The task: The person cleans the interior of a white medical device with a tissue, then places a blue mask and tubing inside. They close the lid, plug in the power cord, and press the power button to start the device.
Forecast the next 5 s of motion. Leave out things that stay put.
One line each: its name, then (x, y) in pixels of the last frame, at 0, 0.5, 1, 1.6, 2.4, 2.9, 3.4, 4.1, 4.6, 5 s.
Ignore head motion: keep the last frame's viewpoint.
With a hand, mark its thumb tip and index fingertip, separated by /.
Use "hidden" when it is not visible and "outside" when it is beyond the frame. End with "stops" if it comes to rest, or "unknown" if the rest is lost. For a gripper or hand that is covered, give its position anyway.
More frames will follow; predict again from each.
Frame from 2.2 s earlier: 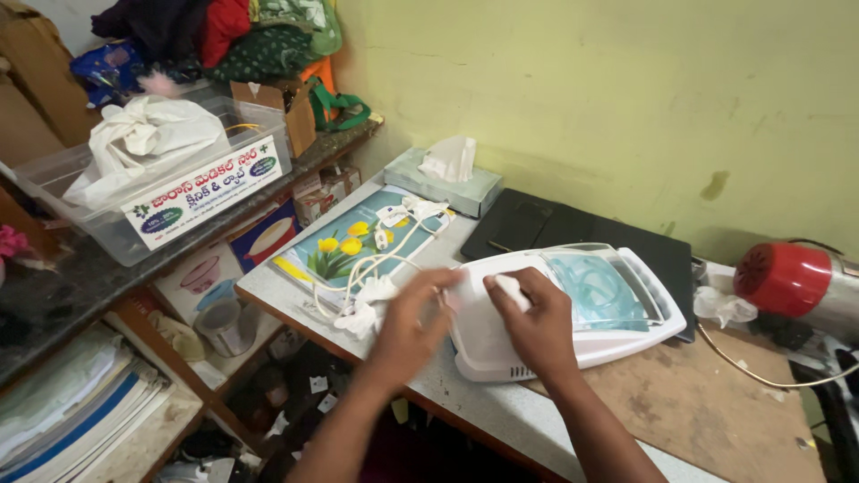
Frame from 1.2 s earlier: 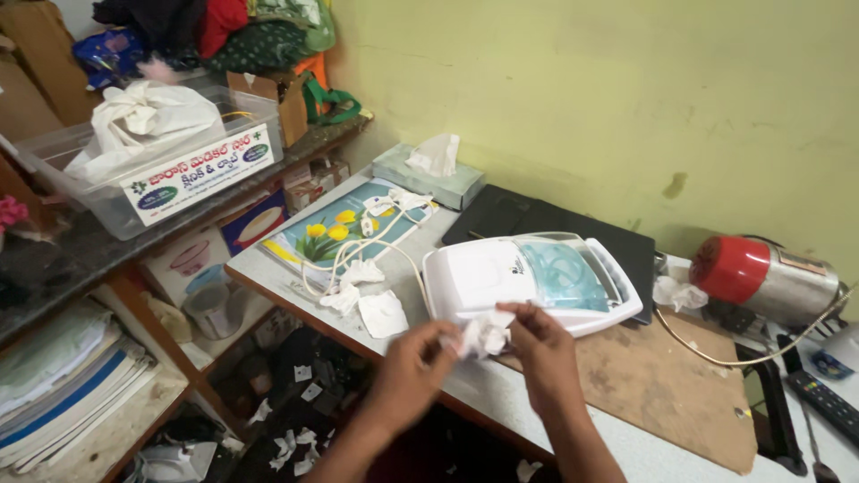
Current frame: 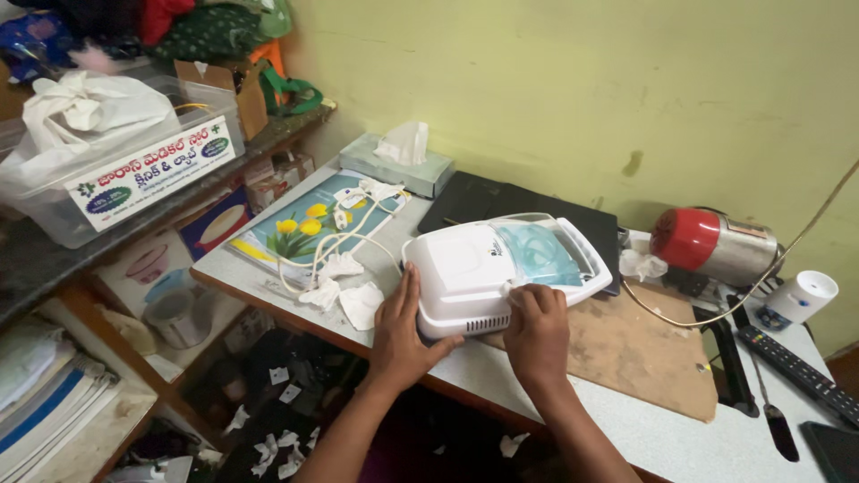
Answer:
crumpled white cleaning tissue: (514, 287) (457, 309) (485, 261) (456, 227) hidden hidden hidden hidden (433, 285) (434, 291)
white nebulizer with clear lid: (501, 272) (507, 269) (508, 273) (507, 271) (510, 268) (512, 271) (514, 268) (506, 268) (508, 266) (519, 271)
left hand: (460, 342)/(409, 266) (451, 337)/(410, 268) (460, 339)/(412, 271) (462, 336)/(413, 270) (463, 337)/(414, 268) (461, 337)/(393, 264) (460, 339)/(395, 271) (456, 339)/(406, 281) (433, 333)/(404, 267) (455, 343)/(414, 273)
right hand: (515, 306)/(510, 294) (466, 318)/(461, 306) (464, 289)/(483, 248) (443, 240)/(456, 221) (437, 229)/(432, 228) (418, 242)/(416, 243) (398, 271)/(409, 260) (408, 286)/(416, 277) (432, 356)/(423, 311) (396, 282)/(408, 262)

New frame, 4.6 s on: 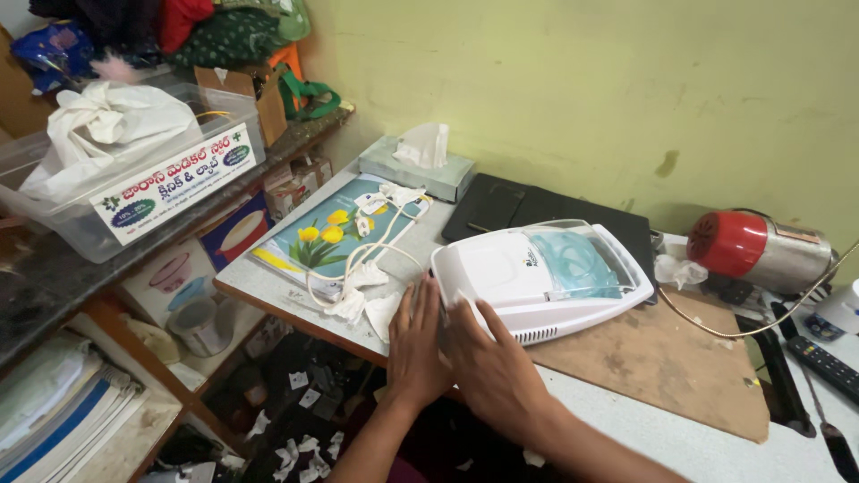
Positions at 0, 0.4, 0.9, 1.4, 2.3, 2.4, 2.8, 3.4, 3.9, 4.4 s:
crumpled white cleaning tissue: (459, 301) (460, 307) (461, 314) (580, 320) (597, 330) (588, 335) (587, 337) (613, 342) (594, 343) (584, 344)
left hand: (458, 349)/(429, 281) (482, 361)/(439, 287) (455, 349)/(429, 291) (488, 361)/(431, 290) (491, 365)/(430, 293) (492, 364)/(430, 293) (493, 365)/(430, 294) (549, 379)/(548, 315) (562, 350)/(576, 299) (560, 350)/(576, 300)
right hand: (459, 375)/(449, 327) (420, 297)/(432, 276) (463, 378)/(459, 339) (591, 337)/(576, 329) (608, 329)/(603, 319) (600, 331)/(598, 321) (591, 330)/(601, 328) (626, 335)/(633, 331) (596, 335)/(600, 330) (592, 336)/(595, 331)

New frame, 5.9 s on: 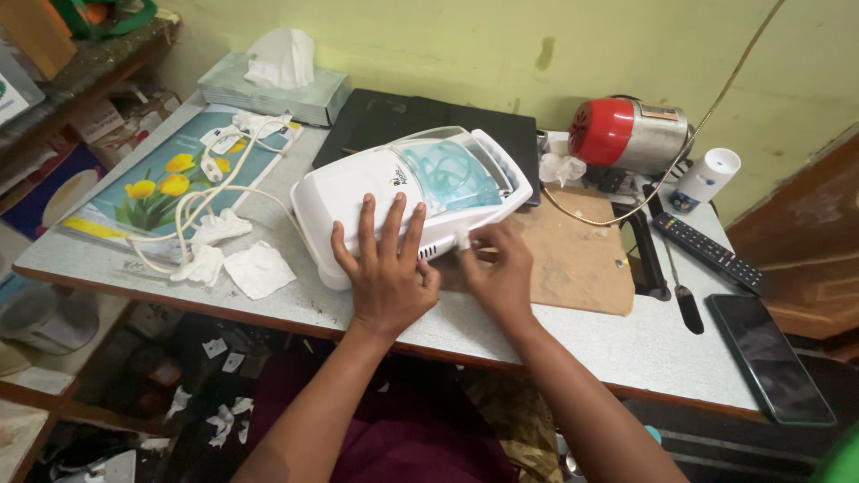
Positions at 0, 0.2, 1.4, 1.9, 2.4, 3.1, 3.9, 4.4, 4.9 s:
crumpled white cleaning tissue: (464, 241) (442, 256) (437, 257) (448, 250) (440, 249) (467, 231) (455, 234) (506, 188) (450, 232)
white nebulizer with clear lid: (408, 201) (408, 203) (406, 199) (405, 202) (396, 200) (388, 201) (385, 200) (385, 202) (381, 196)
right hand: (462, 246)/(469, 237) (444, 264)/(447, 259) (446, 262)/(452, 260) (449, 250)/(460, 242) (442, 253)/(451, 245) (466, 230)/(472, 221) (460, 231)/(465, 223) (515, 191)/(516, 179) (461, 234)/(462, 228)

